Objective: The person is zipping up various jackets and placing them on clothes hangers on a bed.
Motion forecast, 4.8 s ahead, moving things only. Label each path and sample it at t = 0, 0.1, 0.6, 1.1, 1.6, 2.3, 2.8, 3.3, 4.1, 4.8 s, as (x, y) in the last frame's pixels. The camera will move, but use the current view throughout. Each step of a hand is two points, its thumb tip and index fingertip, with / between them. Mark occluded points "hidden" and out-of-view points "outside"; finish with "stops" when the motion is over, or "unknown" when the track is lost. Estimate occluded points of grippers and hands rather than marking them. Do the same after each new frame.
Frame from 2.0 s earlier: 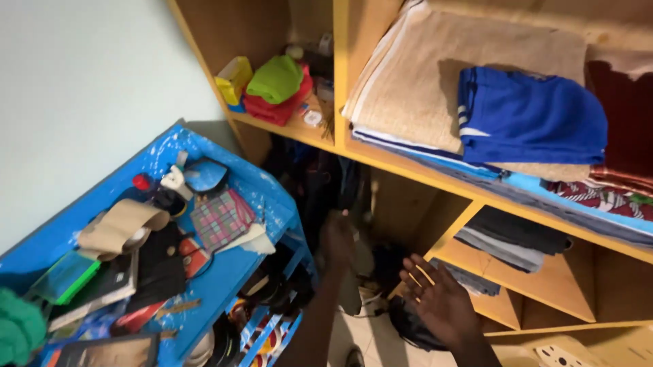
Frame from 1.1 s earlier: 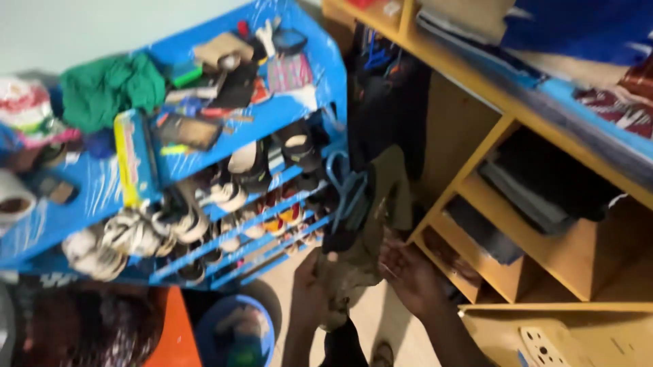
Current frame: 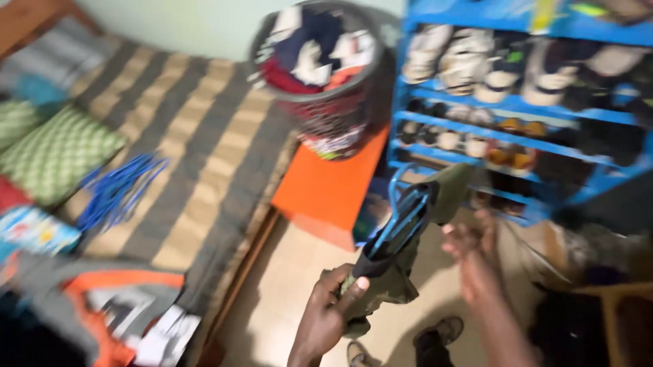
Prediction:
olive green bomber jacket: (398, 265) (361, 273) (279, 268) (234, 210) (172, 176) (142, 185) (141, 184) (135, 179) (138, 179) (141, 183)
blue plastic hanger: (400, 216) (373, 219) (282, 225) (225, 201) (188, 177) (102, 170) (92, 168) stops
left hand: (366, 279)/(371, 284) (329, 293)/(336, 299) (202, 296)/(191, 286) (151, 245)/(141, 233) (100, 198)/(94, 189) (89, 187)/(81, 187) (109, 188)/(106, 185) (94, 177)/(88, 171) (95, 173)/(92, 173) (104, 176)/(105, 175)
right hand: (453, 234)/(472, 214) (428, 224)/(462, 194) (327, 192)/(327, 180) (260, 144)/(257, 131) (205, 123)/(202, 113) (144, 149)/(144, 141) (141, 183)/(147, 185) (104, 175)/(98, 170) (122, 173)/(114, 174) (159, 190)/(157, 190)

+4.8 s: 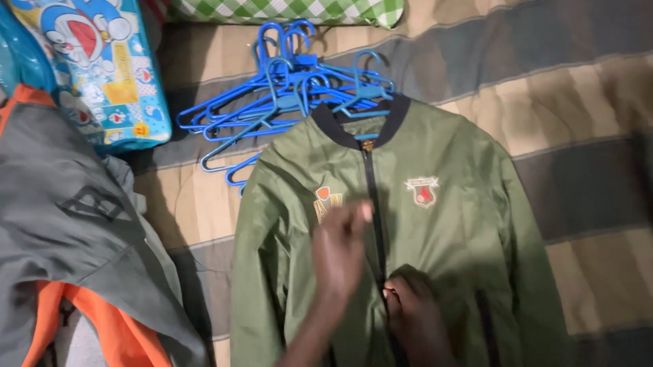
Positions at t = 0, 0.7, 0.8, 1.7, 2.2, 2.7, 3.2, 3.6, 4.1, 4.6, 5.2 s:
olive green bomber jacket: (388, 245) (387, 261) (389, 264) (420, 304) (401, 286) (402, 281) (399, 279) (401, 269) (432, 273) (417, 259) (405, 229)
left hand: (368, 220)/(371, 211) (375, 300)/(388, 273) (375, 301)/(389, 274) outside/(425, 362) outside outside outside outside (378, 317)/(365, 288) (279, 317)/(274, 303) (385, 263)/(385, 226)
right hand: (391, 296)/(390, 291) (402, 351)/(401, 349) (409, 365)/(406, 363) outside outside outside outside outside (419, 342)/(420, 320) (476, 335)/(481, 329) (416, 255)/(421, 252)

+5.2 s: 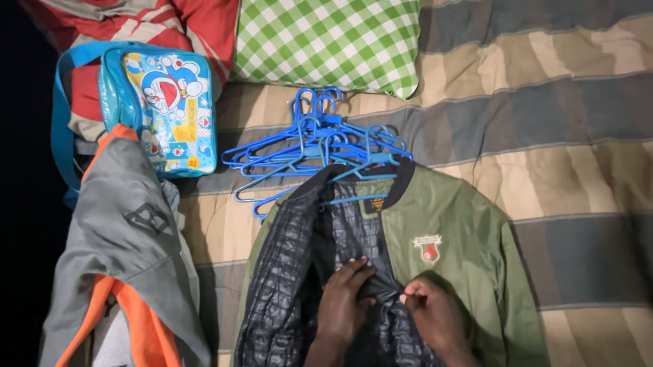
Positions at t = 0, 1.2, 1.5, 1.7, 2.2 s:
olive green bomber jacket: (393, 270) (382, 254) (385, 252) (386, 253) (390, 252)
left hand: (373, 304)/(371, 269) (380, 272)/(379, 264) (380, 274)/(386, 265) (387, 276)/(386, 268) (389, 277)/(388, 273)
right hand: (403, 296)/(408, 292) (392, 285)/(395, 276) (393, 283)/(395, 274) (394, 284)/(396, 274) (398, 274)/(400, 270)

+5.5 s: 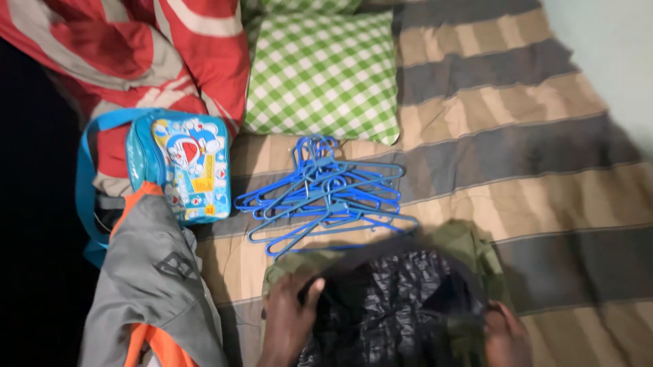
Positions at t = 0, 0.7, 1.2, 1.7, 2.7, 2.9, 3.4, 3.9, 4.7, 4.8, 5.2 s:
olive green bomber jacket: (388, 301) outside outside outside outside outside outside outside outside outside outside
left hand: (325, 286)/(316, 271) outside outside outside outside outside outside outside outside outside outside
right hand: (499, 310)/(491, 300) outside outside outside outside outside outside outside outside outside outside

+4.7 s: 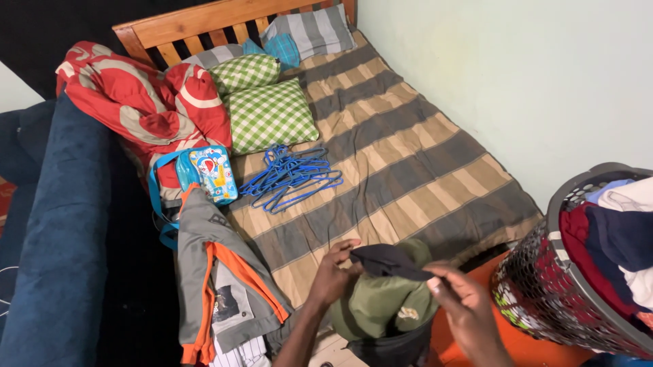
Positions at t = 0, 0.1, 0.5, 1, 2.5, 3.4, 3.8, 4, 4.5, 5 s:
olive green bomber jacket: (386, 298) (389, 296) (392, 289) (398, 279) (349, 299) (356, 229) (370, 172) (364, 141) (373, 187) (373, 187)
left hand: (358, 266)/(356, 254) (350, 251)/(348, 254) (341, 228)/(346, 238) (370, 221)/(372, 237) (362, 297)/(346, 262) (390, 283)/(371, 266) (393, 215)/(385, 207) (386, 154)/(378, 153) (325, 142)/(340, 150) (348, 157)/(379, 166)
right hand: (435, 281)/(424, 274) (452, 273)/(442, 263) (466, 264)/(454, 257) (437, 246)/(436, 240) (352, 345)/(346, 302) (373, 275)/(379, 242) (380, 203)/(406, 170) (384, 171)/(412, 149) (399, 189)/(394, 191) (416, 232)/(404, 219)

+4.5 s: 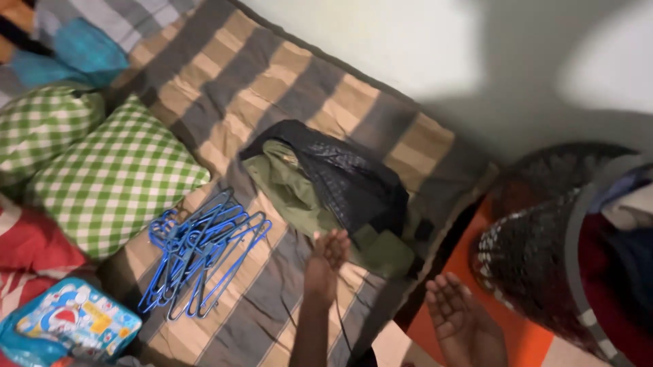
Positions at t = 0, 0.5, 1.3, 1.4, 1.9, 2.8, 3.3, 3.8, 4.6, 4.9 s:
left hand: (316, 239)/(336, 233) (399, 305)/(448, 296) outside outside outside outside outside outside outside outside
right hand: (469, 292)/(450, 281) outside/(516, 358) outside outside outside unknown

